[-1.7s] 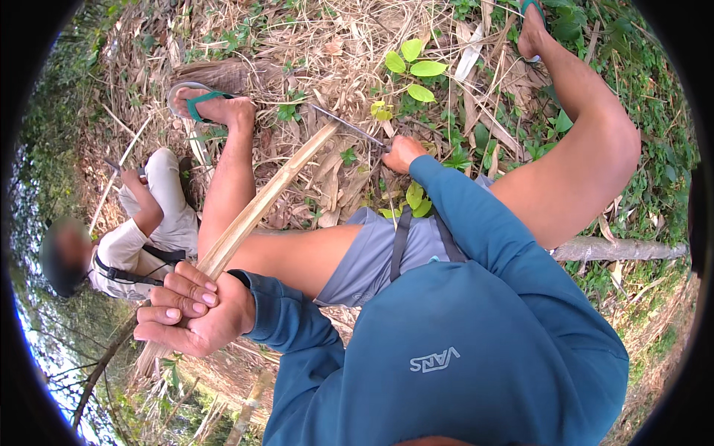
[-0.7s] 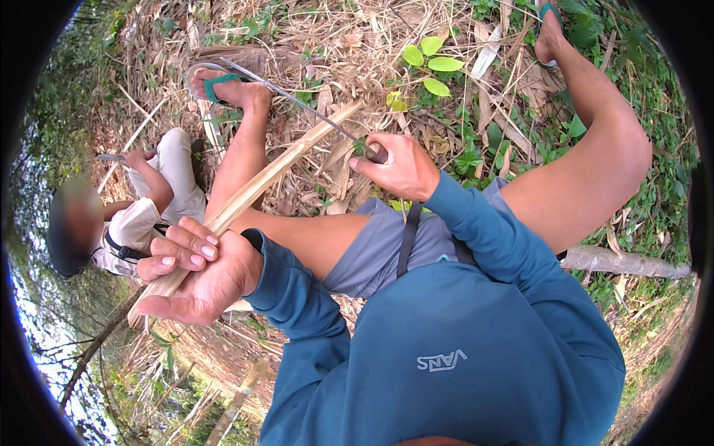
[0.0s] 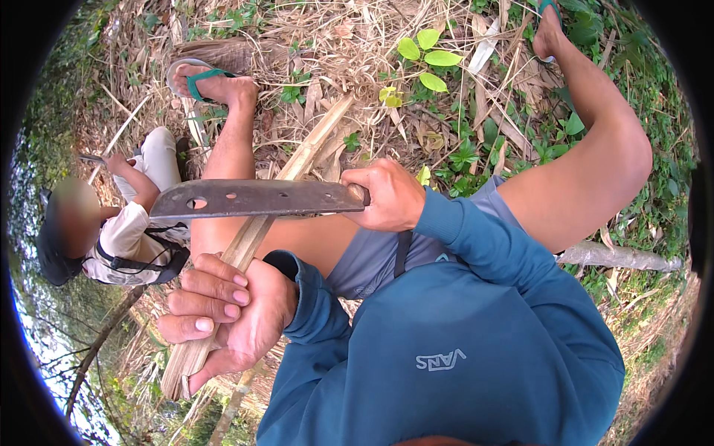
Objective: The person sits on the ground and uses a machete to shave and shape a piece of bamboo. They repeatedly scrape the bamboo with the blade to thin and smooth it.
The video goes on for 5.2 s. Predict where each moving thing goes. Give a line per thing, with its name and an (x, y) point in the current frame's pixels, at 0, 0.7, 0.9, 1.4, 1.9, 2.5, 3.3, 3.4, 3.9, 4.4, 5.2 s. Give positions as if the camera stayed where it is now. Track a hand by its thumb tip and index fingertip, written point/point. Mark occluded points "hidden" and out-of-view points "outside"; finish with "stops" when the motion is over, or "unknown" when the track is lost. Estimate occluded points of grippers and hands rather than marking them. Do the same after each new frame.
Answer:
split bamboo strip: (257, 227) (260, 235) (267, 216) (262, 230) (267, 205) (286, 215) (286, 214) (285, 213) (279, 213) (256, 210) (246, 209)
machete with holes in the blade: (284, 198) (279, 204) (293, 155) (276, 201) (306, 138) (290, 177) (305, 149) (293, 172) (296, 170) (299, 162) (325, 129)
left hand: (199, 398)/(205, 325) (207, 403)/(215, 327) (197, 395)/(209, 322) (211, 403)/(219, 331) (199, 395)/(210, 323) (238, 414)/(246, 340) (230, 410)/(238, 336) (231, 412)/(239, 339) (219, 408)/(226, 333) (171, 379)/(184, 311) (162, 375)/(176, 310)
right hand: (351, 197)/(357, 186) (346, 196)/(350, 184) (347, 183)/(351, 171) (344, 193)/(348, 179) (353, 173)/(359, 167) (351, 190)/(355, 179) (350, 178)/(358, 171) (348, 188)/(358, 179) (353, 182)/(362, 175) (348, 189)/(356, 179) (358, 163)/(370, 160)

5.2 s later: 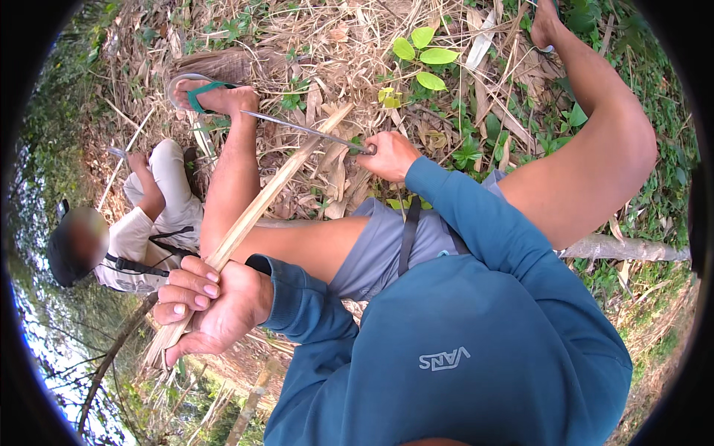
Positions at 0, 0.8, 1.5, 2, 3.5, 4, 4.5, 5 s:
split bamboo strip: (247, 221) (250, 217) (247, 215) (245, 213) (215, 233) (217, 241) (243, 240) (254, 244)
machete with holes in the blade: (324, 135) (317, 142) (312, 137) (338, 124) (361, 119) (379, 124) (297, 141) (282, 204)
right hand: (358, 166)/(370, 162) (353, 171)/(362, 166) (352, 161)/(363, 159) (366, 146)/(375, 145) (389, 145)/(402, 143) (376, 144)/(391, 155) (349, 179)/(354, 164) (344, 205)/(348, 196)

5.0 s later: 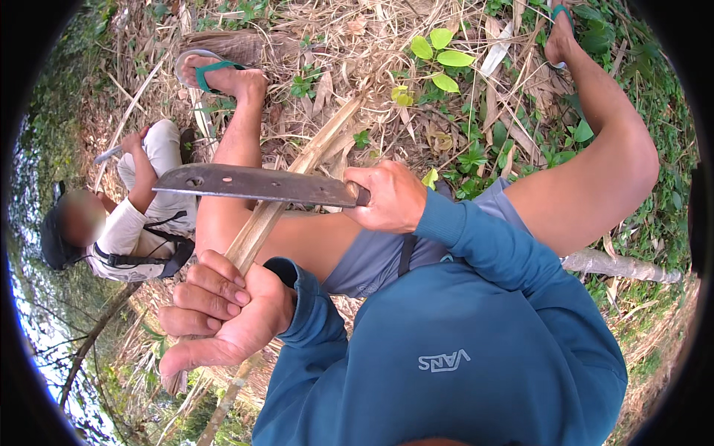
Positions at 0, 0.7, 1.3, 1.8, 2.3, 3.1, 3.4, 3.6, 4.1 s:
split bamboo strip: (259, 225) (276, 221) (284, 219) (281, 220) (283, 218) (266, 214) (254, 208) (245, 204) (231, 218)
machete with holes in the blade: (284, 187) (299, 164) (320, 142) (311, 152) (332, 129) (329, 134) (342, 115) (368, 109) (376, 112)
left hand: (167, 375)/(206, 321) (196, 396)/(233, 339) (188, 387)/(233, 335) (185, 382)/(231, 332) (177, 376)/(227, 331) (154, 363)/(207, 323) (138, 349)/(195, 314) (123, 334)/(176, 300) (103, 369)/(144, 348)
right hand: (350, 195)/(355, 185) (362, 188)/(370, 181) (366, 174)/(374, 170) (370, 175)/(380, 170) (374, 159)/(383, 157) (371, 155)/(381, 155) (377, 146)/(388, 146) (388, 139)/(397, 140) (398, 139)/(408, 140)

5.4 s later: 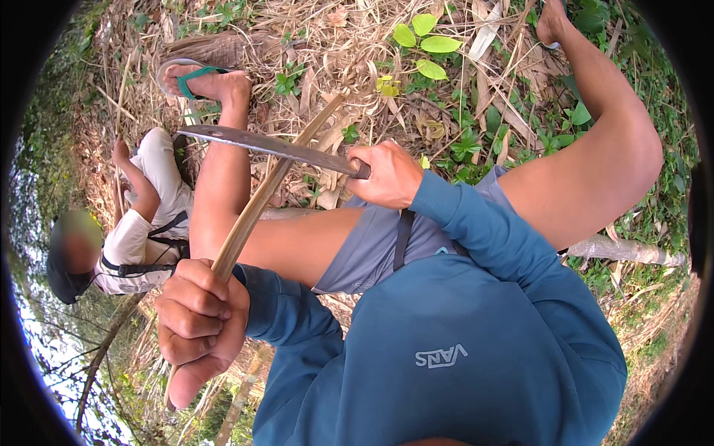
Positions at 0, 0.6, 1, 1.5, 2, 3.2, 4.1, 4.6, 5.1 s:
split bamboo strip: (245, 225) (244, 217) (239, 218) (238, 219) (239, 228) (246, 224) (244, 217) (234, 213) (218, 212)
machete with holes in the blade: (297, 153) (327, 119) (326, 112) (363, 103) (284, 166) (320, 124) (322, 125) (347, 112) (340, 130)
left hand: (182, 401)/(208, 340) (164, 383)/(193, 328) (162, 384)/(190, 330) (151, 385)/(182, 337) (149, 370)/(185, 325) (155, 376)/(195, 334) (142, 366)/(187, 327) (123, 352)/(168, 315) (107, 333)/(152, 303)
right hand: (353, 174)/(363, 169) (364, 146)/(373, 147) (368, 144)/(376, 142) (387, 134)/(397, 133) (344, 185)/(352, 174) (357, 155)/(367, 153) (365, 149)/(376, 148) (374, 140)/(383, 141) (379, 150)/(389, 150)

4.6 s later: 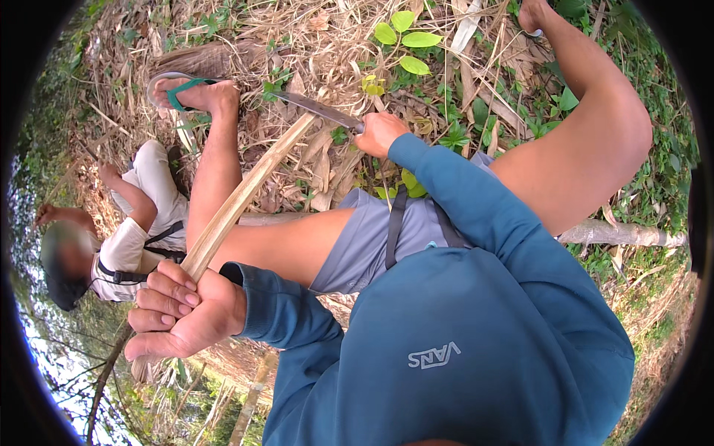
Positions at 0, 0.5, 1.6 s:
split bamboo strip: (223, 221) (207, 221) (178, 239)
machete with holes in the blade: (331, 114) (326, 133) (368, 106)
left hand: (125, 361)/(166, 324) (110, 344)/(151, 312) (104, 370)/(131, 348)

